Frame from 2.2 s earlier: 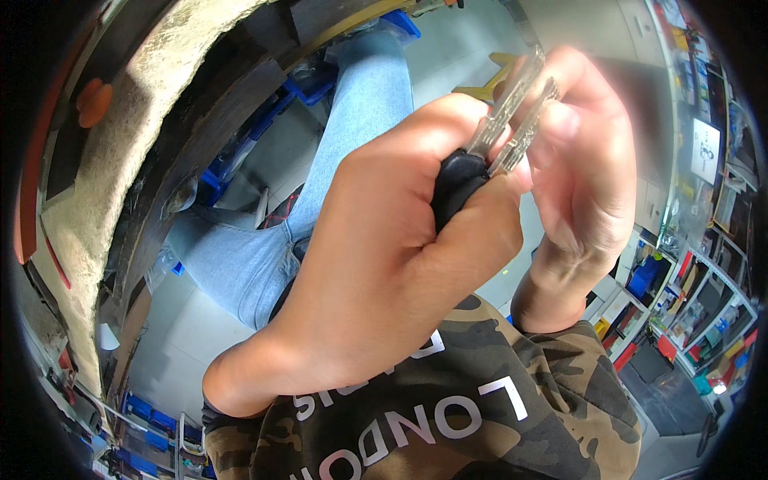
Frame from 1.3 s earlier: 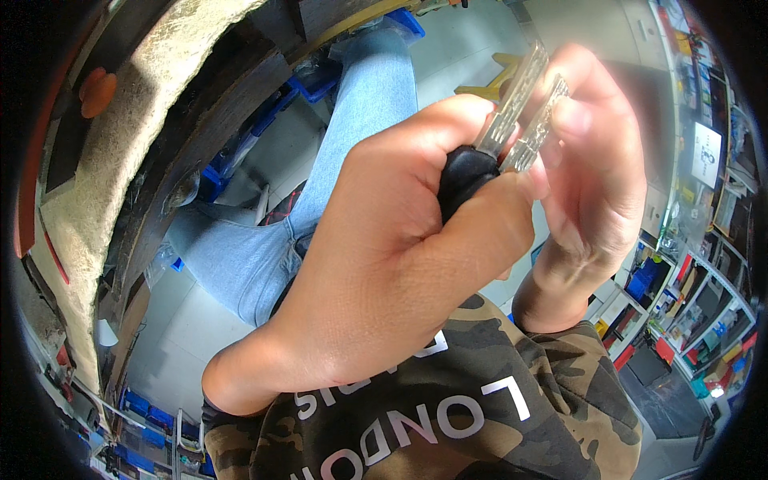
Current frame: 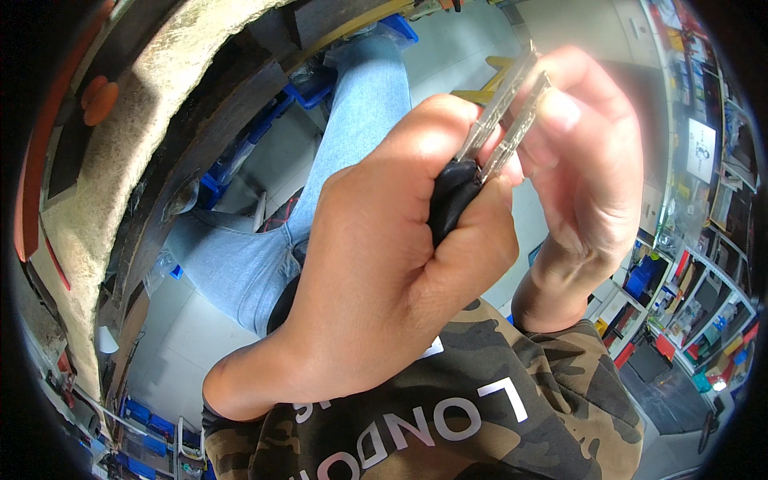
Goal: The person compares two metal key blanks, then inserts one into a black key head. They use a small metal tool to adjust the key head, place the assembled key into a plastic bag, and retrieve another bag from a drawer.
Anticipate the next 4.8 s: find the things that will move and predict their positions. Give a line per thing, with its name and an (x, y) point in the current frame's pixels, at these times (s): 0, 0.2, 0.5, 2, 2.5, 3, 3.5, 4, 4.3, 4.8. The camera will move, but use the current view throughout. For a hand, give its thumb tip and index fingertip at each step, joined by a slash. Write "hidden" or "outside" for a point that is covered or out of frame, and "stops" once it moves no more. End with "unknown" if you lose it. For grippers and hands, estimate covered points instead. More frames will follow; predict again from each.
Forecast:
pair of black-headed keys: (476, 164) (459, 153) (324, 93) (252, 59) (245, 48) (237, 56) stops
thin metal needle file: hidden hidden hidden (352, 11) (324, 28) (283, 61) (262, 78) (274, 78) (281, 76) (269, 81)
left hand: (514, 183)/(508, 160) (484, 179)/(482, 158) (337, 91)/(367, 71) (236, 45)/(285, 43) (230, 46)/(285, 45) (214, 61)/(273, 51) (210, 64)/(274, 53) (219, 55)/(280, 59) (215, 61)/(277, 61) (216, 60)/(277, 55)
right hand: (583, 89)/(532, 76) (510, 74)/(491, 73) outside (400, 81)/(364, 9) (370, 68)/(336, 20) (364, 102)/(313, 56) (350, 112)/(302, 68) (356, 111)/(303, 70) (363, 109)/(311, 74) (357, 113)/(306, 84)

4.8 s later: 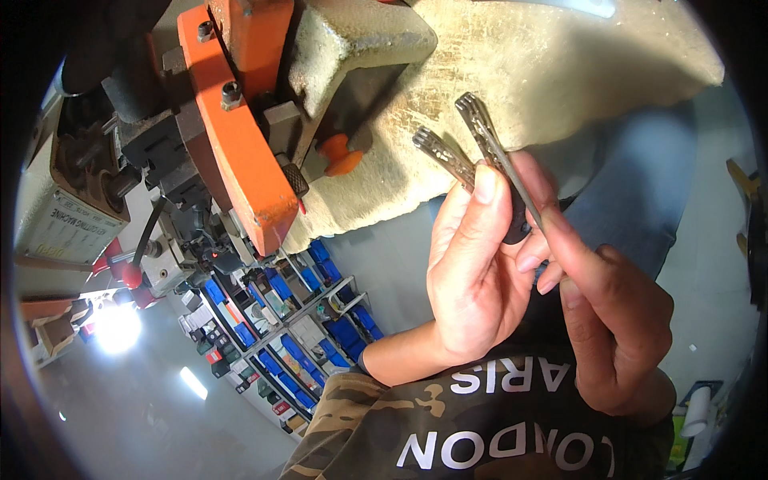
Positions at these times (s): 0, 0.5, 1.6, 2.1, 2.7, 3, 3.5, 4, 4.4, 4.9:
pair of black-headed keys: (486, 168) (492, 167) (497, 174) (498, 169) (686, 421) (642, 474) outside outside outside (608, 476)
thin metal needle file: (523, 194) (536, 194) (559, 169) (668, 143) hidden hidden hidden hidden hidden hidden
left hand: (464, 166)/(535, 177) (469, 161)/(543, 180) (453, 152)/(559, 142) (492, 164)/(571, 198) (699, 423)/(660, 464) outside outside outside outside outside
right hand: (584, 280)/(555, 224) (580, 285)/(546, 220) (607, 275)/(573, 212) (656, 243)/(642, 161) unknown

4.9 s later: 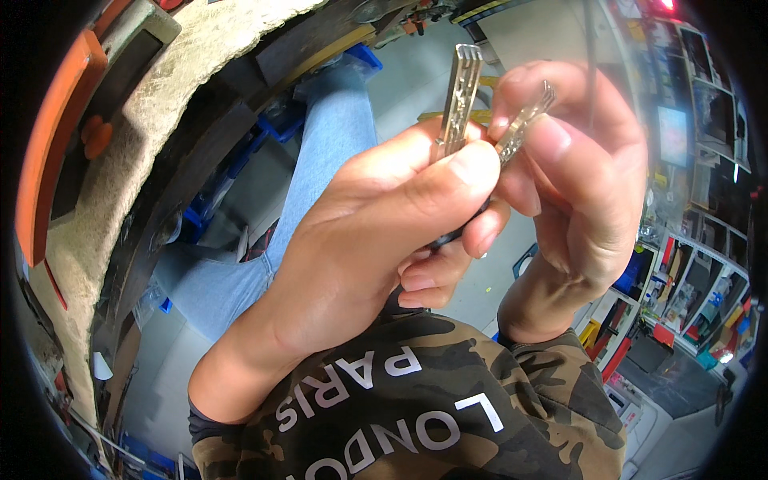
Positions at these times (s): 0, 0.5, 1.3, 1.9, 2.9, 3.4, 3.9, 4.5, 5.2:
pair of black-headed keys: (468, 142) (469, 138) (466, 169) (460, 137) (460, 170) (457, 129) (459, 130) (452, 150) (443, 167)
thin metal needle file: (590, 66) (584, 67) (556, 64) (563, 60) (553, 46) (560, 41) (555, 38) (539, 35) (534, 45)
left hand: (469, 128)/(500, 169) (469, 127)/(498, 188) (451, 115)/(507, 186) (446, 125)/(491, 172) (436, 119)/(509, 182) (439, 121)/(491, 185) (448, 125)/(495, 189) (463, 156)/(500, 197) (462, 196)/(490, 187)
right hand: (552, 122)/(516, 90) (564, 121)/(517, 91) (542, 98)/(500, 88) (522, 107)/(496, 88) (533, 93)/(502, 73) (548, 111)/(510, 77) (544, 111)/(504, 84) (522, 48)/(486, 58) (516, 78)/(467, 48)

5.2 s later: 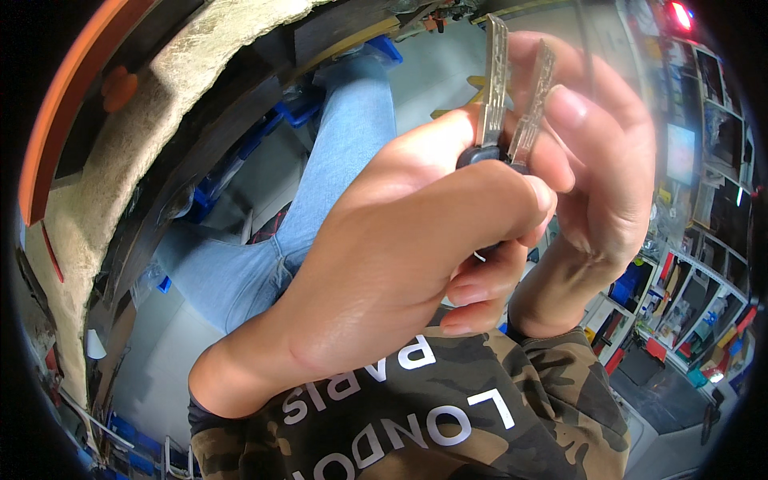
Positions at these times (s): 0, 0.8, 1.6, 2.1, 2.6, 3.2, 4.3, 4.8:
pair of black-headed keys: (500, 154) (502, 156) (490, 157) (502, 151) (494, 163) (495, 171) (446, 132) (310, 34)
thin metal needle file: (586, 58) (582, 59) (567, 53) (579, 56) (578, 59) (594, 66) (528, 34) outside
left hand: (528, 179)/(541, 177) (541, 173)/(542, 178) (519, 177)/(540, 179) (534, 180)/(556, 180) (546, 196)/(536, 196) (525, 211)/(520, 153) (479, 139)/(488, 145) (302, 23)/(350, 30)
right hand: (574, 84)/(520, 49) (571, 89)/(529, 60) (515, 250)/(561, 73) (577, 88)/(563, 44) (534, 145)/(554, 87) (544, 117)/(521, 54) (486, 68)/(466, 31) (417, 15)/outside

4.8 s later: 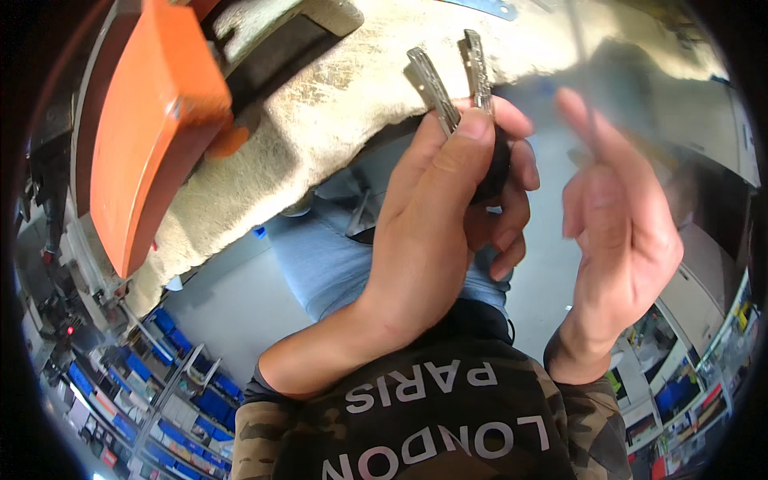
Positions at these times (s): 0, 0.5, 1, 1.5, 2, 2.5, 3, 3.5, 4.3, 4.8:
pair of black-headed keys: (470, 120) (454, 113) (449, 117) (452, 116) stops
thin metal needle file: (588, 102) (501, 139) (469, 154) (456, 147) (478, 175) (467, 157) (470, 150) (470, 158) (483, 142) (483, 140)
left hand: (463, 109)/(518, 124) (449, 108)/(490, 120) (430, 113)/(477, 115) (442, 111)/(481, 119) (435, 108)/(484, 125) (455, 106)/(480, 111) (453, 104)/(484, 120) (464, 97)/(490, 125) (442, 104)/(486, 125) (450, 97)/(490, 128)
right hand: (601, 162)/(574, 96) (551, 201)/(516, 149) (527, 211)/(507, 162) (519, 220)/(494, 178) (533, 261)/(507, 205) (522, 228)/(502, 171) (513, 218)/(492, 155) (524, 223)/(495, 169) (533, 193)/(509, 137) (524, 214)/(506, 154)

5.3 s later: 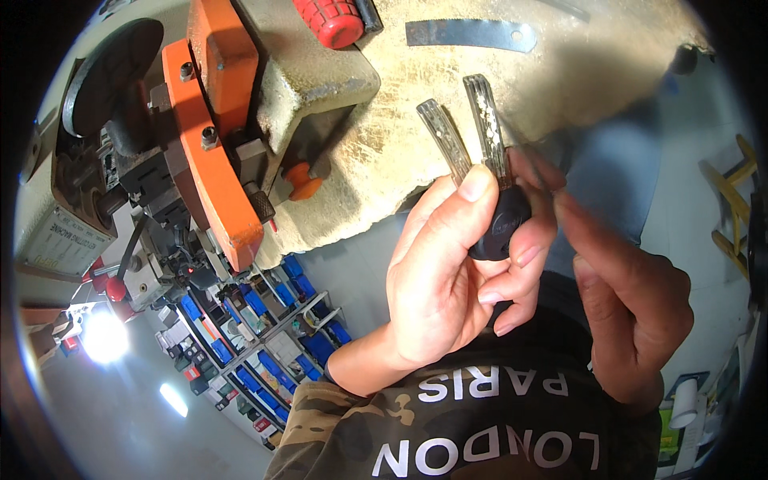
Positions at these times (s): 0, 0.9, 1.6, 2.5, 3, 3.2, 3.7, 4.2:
pair of black-headed keys: (486, 175) (490, 177) (480, 180) (488, 183) (483, 168) (490, 224) (323, 297) (209, 426)
thin metal needle file: (540, 178) (527, 178) (517, 202) (512, 173) (518, 188) (537, 286) outside hidden
left hand: (455, 159)/(544, 178) (464, 173)/(530, 177) (453, 175)/(531, 180) (452, 170)/(524, 183) (462, 161)/(548, 165) (477, 214)/(548, 200) (321, 308)/(358, 321) (233, 448)/(261, 441)
right hand: (593, 255)/(574, 193) (572, 265)/(540, 202) (572, 275)/(532, 225) (577, 246)/(545, 189) (572, 280)/(541, 216) (585, 323)/(564, 273) outside (196, 448)/(179, 426)

